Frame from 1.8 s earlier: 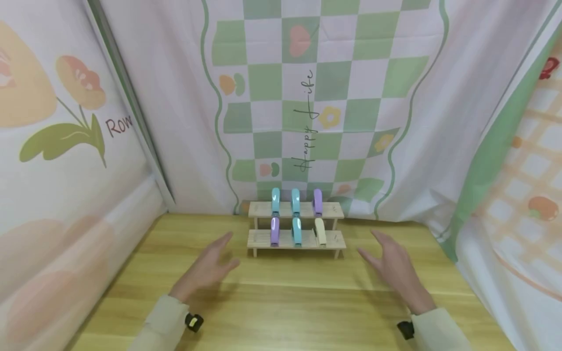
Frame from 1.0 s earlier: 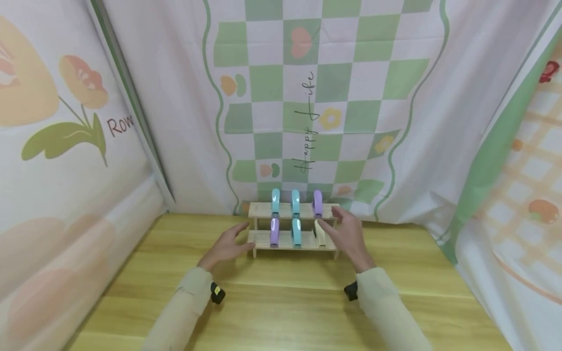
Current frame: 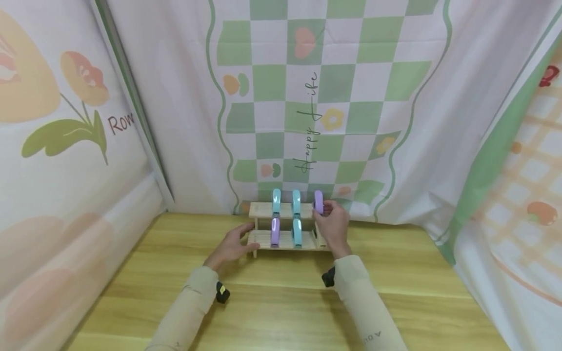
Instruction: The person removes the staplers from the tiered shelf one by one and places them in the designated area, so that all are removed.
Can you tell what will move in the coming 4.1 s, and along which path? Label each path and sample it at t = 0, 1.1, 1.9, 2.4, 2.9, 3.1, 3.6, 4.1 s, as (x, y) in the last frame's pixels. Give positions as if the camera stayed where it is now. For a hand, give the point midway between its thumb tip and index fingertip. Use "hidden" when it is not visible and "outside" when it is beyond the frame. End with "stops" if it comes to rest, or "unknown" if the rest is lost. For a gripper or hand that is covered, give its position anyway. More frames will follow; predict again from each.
purple stapler: (319, 202) (349, 205) (365, 226) (362, 230) (360, 233) stops
right hand: (329, 207) (360, 208) (375, 229) (372, 232) (371, 238) (372, 238) (366, 219) (331, 209)

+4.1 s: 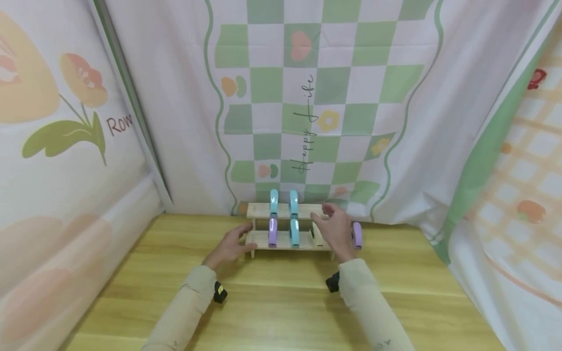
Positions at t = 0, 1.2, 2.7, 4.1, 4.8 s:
light blue stapler: (293, 202) (294, 202) (376, 219) (379, 235) (381, 237)
right hand: (328, 209) (305, 207) (386, 224) (393, 240) (360, 211)

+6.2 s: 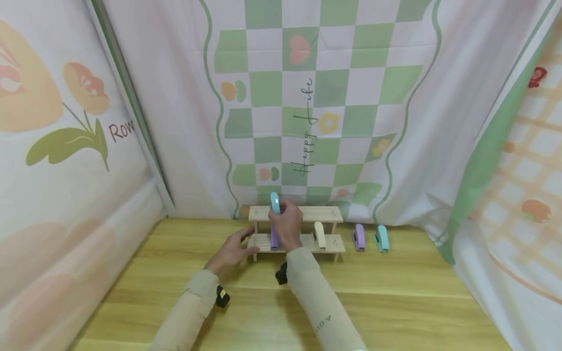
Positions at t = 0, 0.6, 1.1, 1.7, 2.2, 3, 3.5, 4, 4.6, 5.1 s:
light blue stapler: (275, 204) (296, 203) (348, 207) (407, 226) (406, 236) stops
right hand: (285, 208) (306, 206) (360, 209) (418, 231) (420, 239) (419, 242) (406, 226) (363, 231) (333, 236) (331, 237)

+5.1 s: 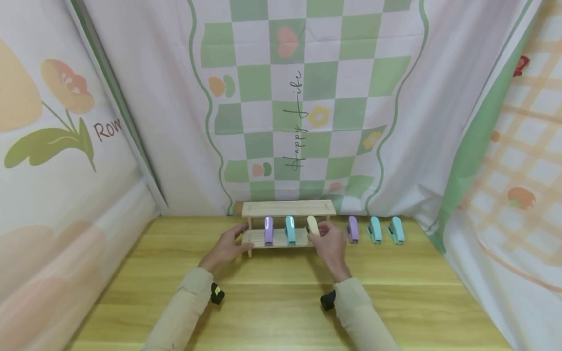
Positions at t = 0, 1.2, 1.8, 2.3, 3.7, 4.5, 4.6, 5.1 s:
cream stapler: (313, 227) (357, 244) (361, 252) stops
light blue stapler: (291, 229) (291, 229) (291, 229) (291, 229) (290, 227) (290, 228) (292, 229) (319, 237)
right hand: (325, 230) (370, 246) (375, 253) (374, 255) (304, 231) (301, 232) (303, 233) (329, 240)

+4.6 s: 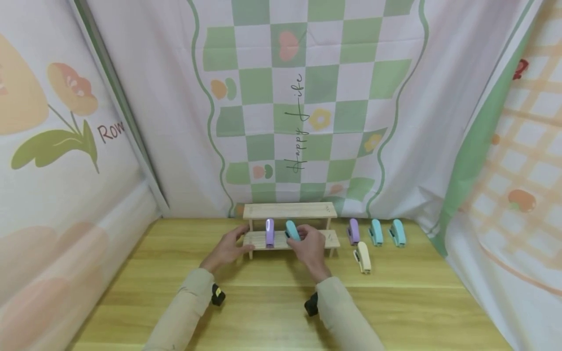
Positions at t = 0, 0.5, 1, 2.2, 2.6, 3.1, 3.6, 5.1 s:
light blue stapler: (292, 231) (319, 239) (358, 240) (387, 255) stops
purple stapler: (270, 232) (270, 232) (270, 232) (270, 232) (270, 232) (270, 232) (270, 232) (281, 239)
right hand: (304, 234) (330, 241) (371, 242) (401, 256) (401, 256) (375, 236) (312, 231) (293, 242)

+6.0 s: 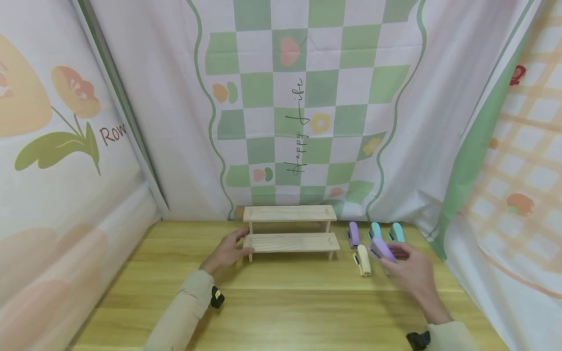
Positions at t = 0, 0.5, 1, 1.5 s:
purple stapler: (383, 251) (416, 255) (414, 258) (411, 260)
right hand: (394, 253) (428, 258) stops

